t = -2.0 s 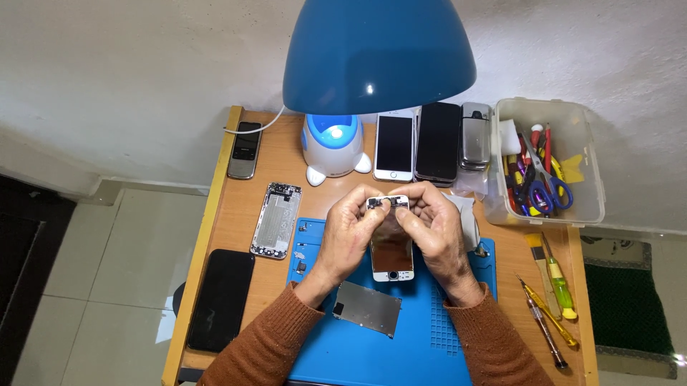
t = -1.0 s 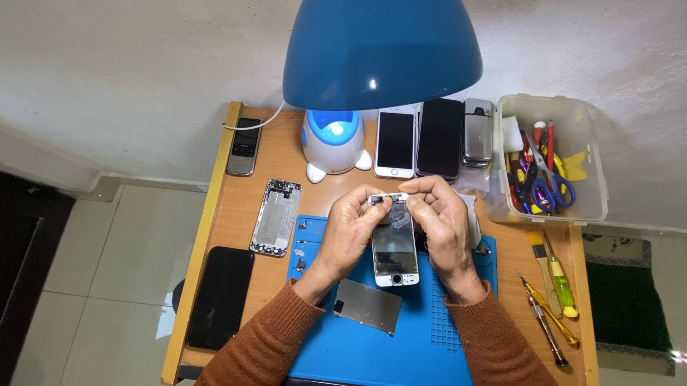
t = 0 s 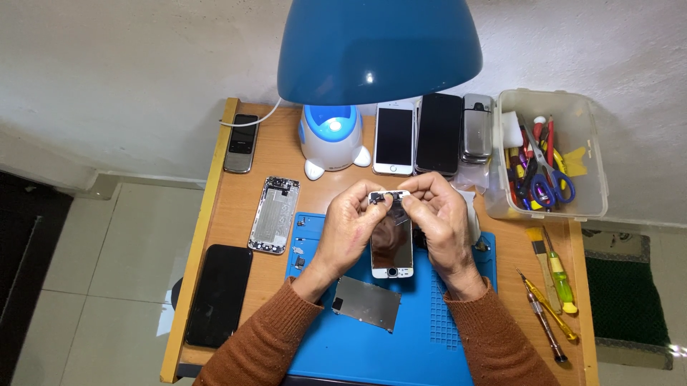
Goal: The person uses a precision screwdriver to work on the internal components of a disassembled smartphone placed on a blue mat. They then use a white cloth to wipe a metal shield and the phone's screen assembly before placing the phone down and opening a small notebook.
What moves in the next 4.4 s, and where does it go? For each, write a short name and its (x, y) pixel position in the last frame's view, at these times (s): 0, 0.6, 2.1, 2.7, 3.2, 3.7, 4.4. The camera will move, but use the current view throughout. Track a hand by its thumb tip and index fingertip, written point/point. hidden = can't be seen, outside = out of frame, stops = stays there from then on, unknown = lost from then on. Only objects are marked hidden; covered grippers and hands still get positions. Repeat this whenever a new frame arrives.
right hand: (408, 197)/(402, 185) (408, 198)/(402, 186) (402, 196)/(405, 180) (408, 195)/(407, 182) (404, 190)/(404, 188) (409, 189)/(407, 187) (392, 211)/(391, 188)

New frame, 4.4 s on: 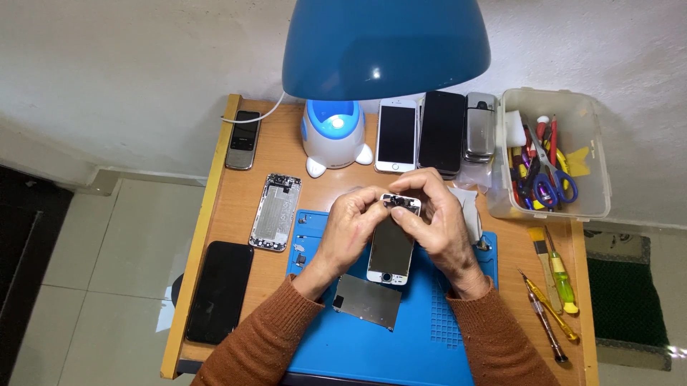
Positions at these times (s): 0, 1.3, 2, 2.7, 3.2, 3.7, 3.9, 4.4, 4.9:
left hand: (394, 201)/(400, 209) (392, 205)/(398, 214) (389, 203)/(401, 207) (386, 196)/(397, 193) (389, 196)/(398, 190) (392, 202)/(396, 192) (394, 204)/(397, 190) (387, 198)/(393, 193) (395, 197)/(395, 177)
right hand: (394, 210)/(394, 187) (398, 198)/(399, 195) (402, 200)/(398, 185) (396, 203)/(399, 187) (402, 199)/(404, 196) (408, 198)/(406, 195) (407, 197)/(405, 193) (411, 199)/(407, 183) (409, 200)/(406, 186)

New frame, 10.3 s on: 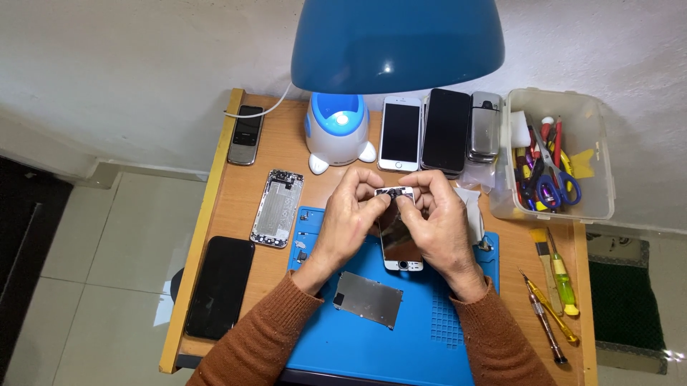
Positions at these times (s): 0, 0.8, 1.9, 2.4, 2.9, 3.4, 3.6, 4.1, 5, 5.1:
left hand: (384, 196)/(381, 185) (388, 200)/(393, 183) (389, 201)/(394, 180) (390, 199)/(394, 178) (390, 203)/(395, 186) stops

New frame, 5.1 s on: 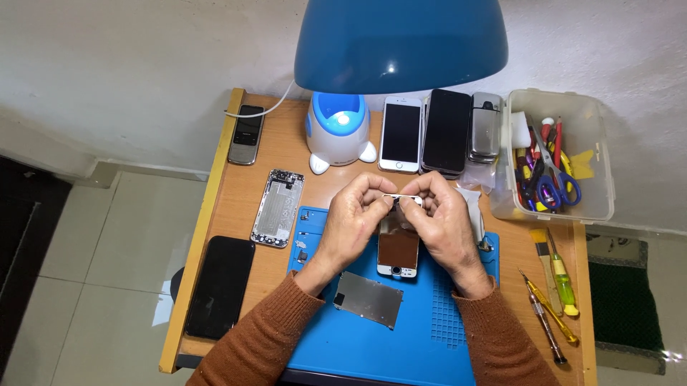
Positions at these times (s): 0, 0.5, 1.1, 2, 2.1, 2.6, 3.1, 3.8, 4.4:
white phone screen assembly: (399, 237) (384, 207) (375, 268) (379, 283) stops
left hand: (389, 201)/(396, 188) (362, 176)/(362, 164) (340, 257)/(335, 242) (352, 342)/(351, 325) (350, 349)/(349, 337) (307, 383)/(300, 372) (305, 342)/(301, 317) (306, 352)/(299, 325) (327, 359)/(316, 324)
right hand: (403, 201)/(403, 193) (404, 206)/(422, 174) (377, 295)/(388, 244) (390, 307)/(388, 265) (389, 308)/(387, 266) (390, 307)/(383, 269) (385, 303)/(380, 272) (374, 319)/(375, 287) (373, 321)/(372, 288)

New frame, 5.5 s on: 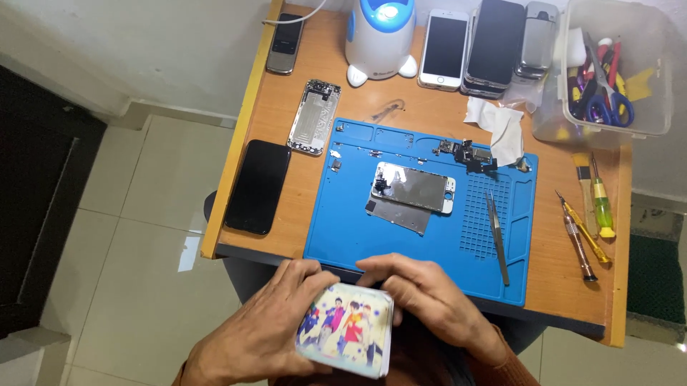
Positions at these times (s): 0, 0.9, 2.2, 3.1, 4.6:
small notebook with picture cover: (346, 329) (355, 288) (354, 278) (359, 284) (324, 226)
left hand: (332, 375)/(339, 281) (312, 295)/(342, 207) (323, 247)/(382, 242) (321, 281)/(344, 237) (303, 214)/(312, 232)
right hand: (385, 281)/(357, 266) (406, 280)/(376, 239) (413, 255)/(425, 255) (380, 287)/(383, 267) (396, 206)/(396, 169)

